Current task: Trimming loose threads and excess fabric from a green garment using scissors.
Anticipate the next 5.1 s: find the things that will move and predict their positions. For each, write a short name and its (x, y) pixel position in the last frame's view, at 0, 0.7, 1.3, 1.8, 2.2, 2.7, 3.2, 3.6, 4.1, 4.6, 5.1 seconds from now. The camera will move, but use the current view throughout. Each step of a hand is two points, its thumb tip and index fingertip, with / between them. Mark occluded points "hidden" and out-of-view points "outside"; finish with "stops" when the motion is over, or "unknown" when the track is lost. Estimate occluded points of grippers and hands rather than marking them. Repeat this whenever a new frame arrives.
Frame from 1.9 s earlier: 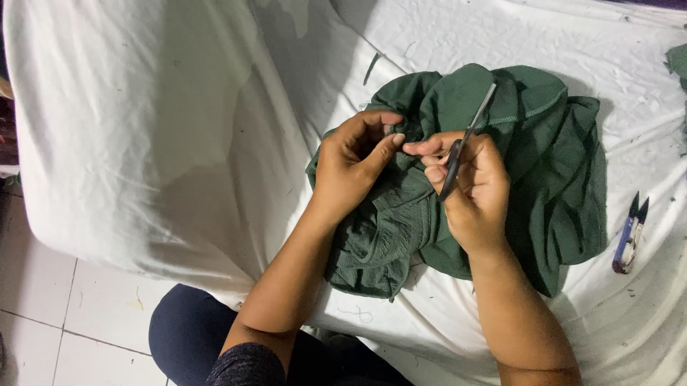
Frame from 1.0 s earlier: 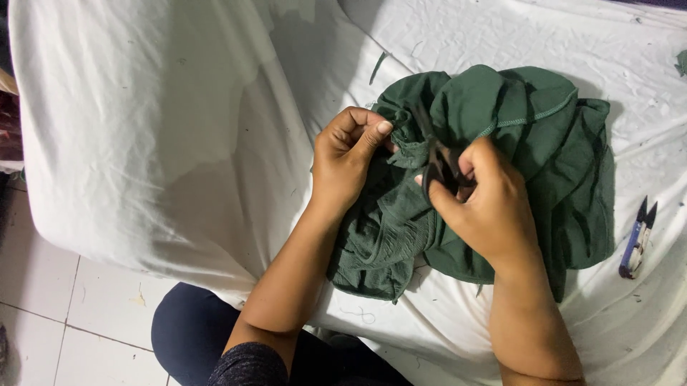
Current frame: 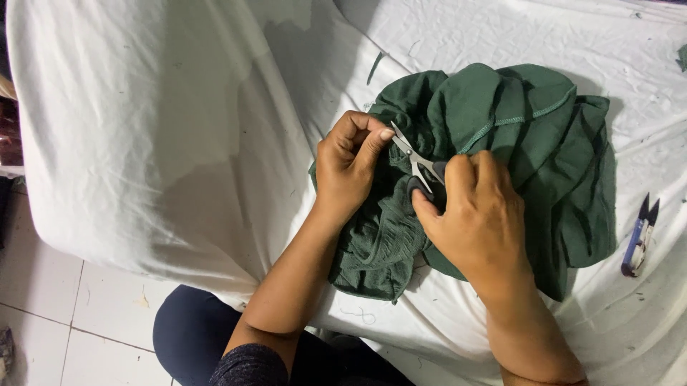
black-handled scissors: (416, 161) (424, 149) (420, 148) (414, 153) (414, 152) (414, 153) (429, 148) (418, 152) (429, 147) (462, 144) (429, 158)
left hand: (389, 128)/(383, 136) (379, 122)/(378, 133) (403, 136)/(396, 124) (391, 132)/(390, 123) (393, 134)/(391, 123) (393, 134)/(392, 119) (391, 135)/(391, 122) (389, 131)/(390, 121) (386, 127)/(389, 117) (380, 124)/(387, 112) (380, 134)/(373, 98)
right hand: (423, 188)/(461, 188) (426, 177)/(458, 182) (419, 181)/(452, 176) (414, 187)/(448, 176) (413, 182)/(442, 178) (410, 188)/(448, 174) (423, 181)/(457, 174) (416, 188)/(452, 176) (426, 178)/(456, 177) (438, 158)/(473, 166) (413, 179)/(445, 176)

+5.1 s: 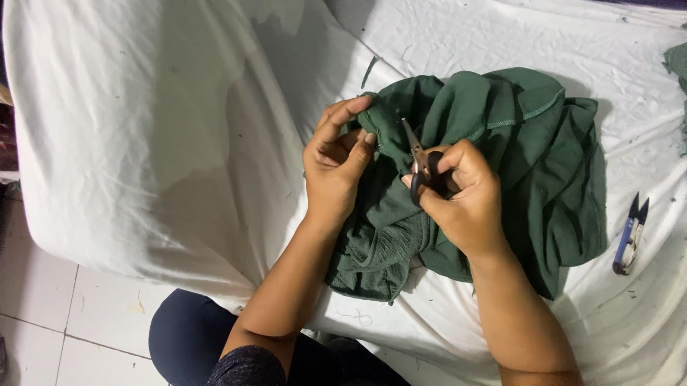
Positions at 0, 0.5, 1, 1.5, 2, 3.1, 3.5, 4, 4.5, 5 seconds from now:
black-handled scissors: (421, 158) (446, 169) (433, 148) (438, 153) (489, 141) (465, 148) (482, 140) (470, 142) (478, 135) (455, 144)
left hand: (373, 134)/(365, 100) (395, 148)/(377, 96) (410, 153)/(405, 113) (408, 150)/(403, 112) (406, 149)/(401, 111) (408, 153)/(407, 118) (412, 152)/(397, 104) (421, 155)/(418, 138) (423, 156)/(415, 133) (392, 134)/(381, 123)
right hand: (406, 179)/(437, 176) (420, 167)/(458, 177) (424, 149)/(450, 167) (418, 148)/(451, 166) (453, 147)/(492, 161) (437, 155)/(471, 164) (439, 152)/(477, 160) (428, 155)/(462, 160) (433, 151)/(466, 155) (433, 163)/(472, 158)

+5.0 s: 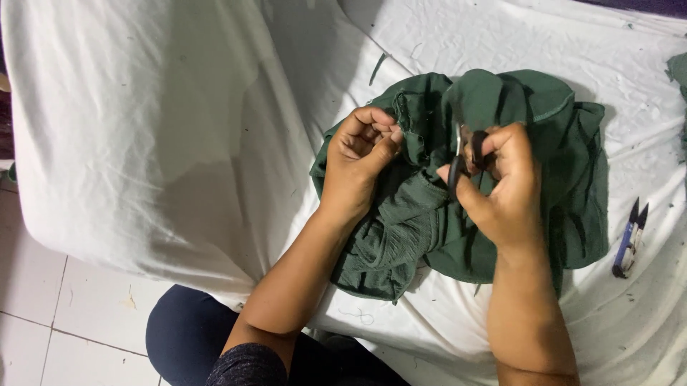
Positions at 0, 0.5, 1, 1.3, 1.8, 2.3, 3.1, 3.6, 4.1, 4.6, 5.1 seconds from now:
black-handled scissors: (464, 145) (433, 167) (428, 165) (426, 162) (425, 162) (428, 162) (431, 161) (426, 158) stops
left hand: (401, 133)/(390, 121) (388, 128)/(378, 117) (387, 127)/(390, 111) (384, 126)/(387, 116) (388, 130)/(382, 124) (393, 136)/(381, 129) (393, 134)/(380, 123) (397, 140)/(380, 123) (395, 143)/(371, 122) stops
right hand: (440, 163)/(481, 159) (437, 200)/(468, 180) (431, 195)/(462, 179) (431, 195)/(463, 181) (429, 194)/(462, 181) (431, 193)/(466, 184) (432, 190)/(467, 180) (431, 189)/(466, 175) (434, 183)/(468, 178) (437, 181)/(468, 174) (433, 184)/(468, 172)

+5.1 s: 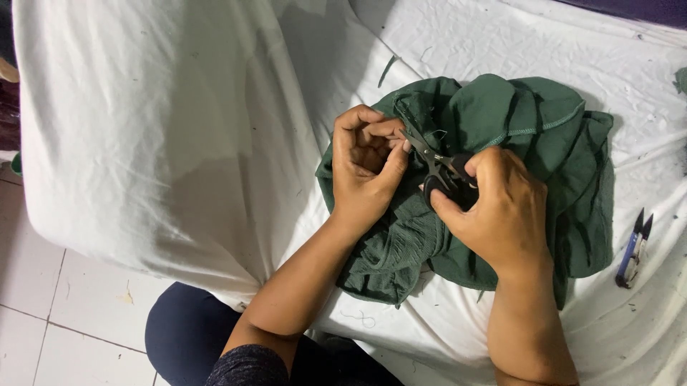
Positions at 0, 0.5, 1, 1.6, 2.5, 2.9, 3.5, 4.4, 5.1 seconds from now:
black-handled scissors: (433, 159) (433, 159) (494, 149) (482, 166) (474, 166) (490, 168) (461, 156) (437, 163) (481, 157)
left hand: (404, 145)/(379, 122) (403, 144)/(377, 121) (414, 151)/(392, 126) (433, 161)/(411, 128) (437, 163)/(416, 129) (435, 160)/(416, 124) (404, 138)/(379, 112) (402, 141)/(369, 111) (415, 153)/(388, 120)
right hand: (440, 186)/(476, 176) (441, 183)/(475, 177) (466, 160)/(511, 164) (456, 160)/(500, 177) (458, 163)/(489, 179) (458, 164)/(497, 173) (443, 174)/(488, 173) (437, 173)/(476, 179) (454, 160)/(500, 169)

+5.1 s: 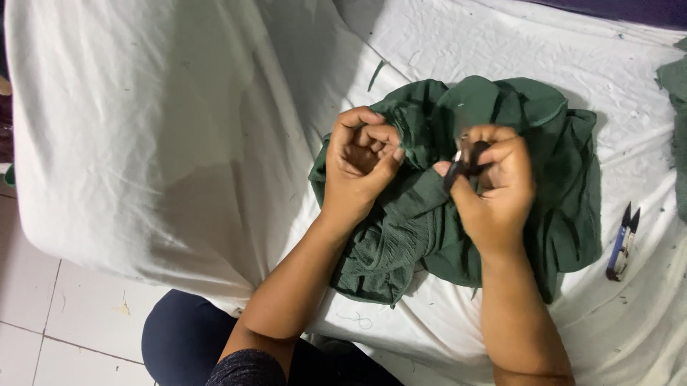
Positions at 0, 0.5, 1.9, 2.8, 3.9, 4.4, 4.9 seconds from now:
black-handled scissors: (465, 153) (466, 146) (430, 172) (432, 177) (490, 162) (493, 160) (442, 152)
left hand: (401, 152)/(374, 121) (421, 164)/(408, 128) (423, 162)/(400, 122) (420, 163)/(398, 123) (419, 162)/(398, 123) (419, 163)/(399, 122) (394, 144)/(369, 113)
right hand: (439, 157)/(483, 165) (435, 155)/(470, 157) (443, 156)/(456, 184) (453, 158)/(458, 189) (473, 152)/(503, 172) (469, 152)/(503, 172) (443, 175)/(474, 168)

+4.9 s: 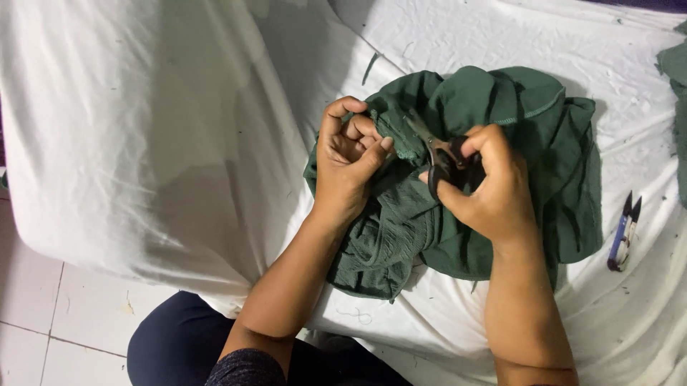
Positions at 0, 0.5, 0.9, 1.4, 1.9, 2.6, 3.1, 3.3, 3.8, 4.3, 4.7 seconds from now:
black-handled scissors: (437, 147) (424, 152) (426, 153) (438, 159) (470, 158) (429, 167) (443, 167) (423, 178) (441, 163) (484, 159) (461, 152)
left hand: (388, 140)/(361, 109) (383, 138)/(349, 104) (382, 137)/(348, 105) (411, 160)/(384, 122) (414, 165)/(394, 128) (415, 169)/(407, 130) (415, 168)/(400, 127) (414, 167)/(402, 127) (416, 170)/(407, 128) (414, 168)/(408, 128) (405, 149)/(394, 121)
right hand: (438, 170)/(469, 162) (427, 177)/(461, 161) (434, 174)/(461, 164) (417, 159)/(459, 170) (444, 152)/(481, 165) (438, 154)/(457, 177) (432, 159)/(466, 174) (428, 159)/(446, 186) (432, 153)/(463, 171) (464, 151)/(501, 163) (438, 156)/(472, 163)

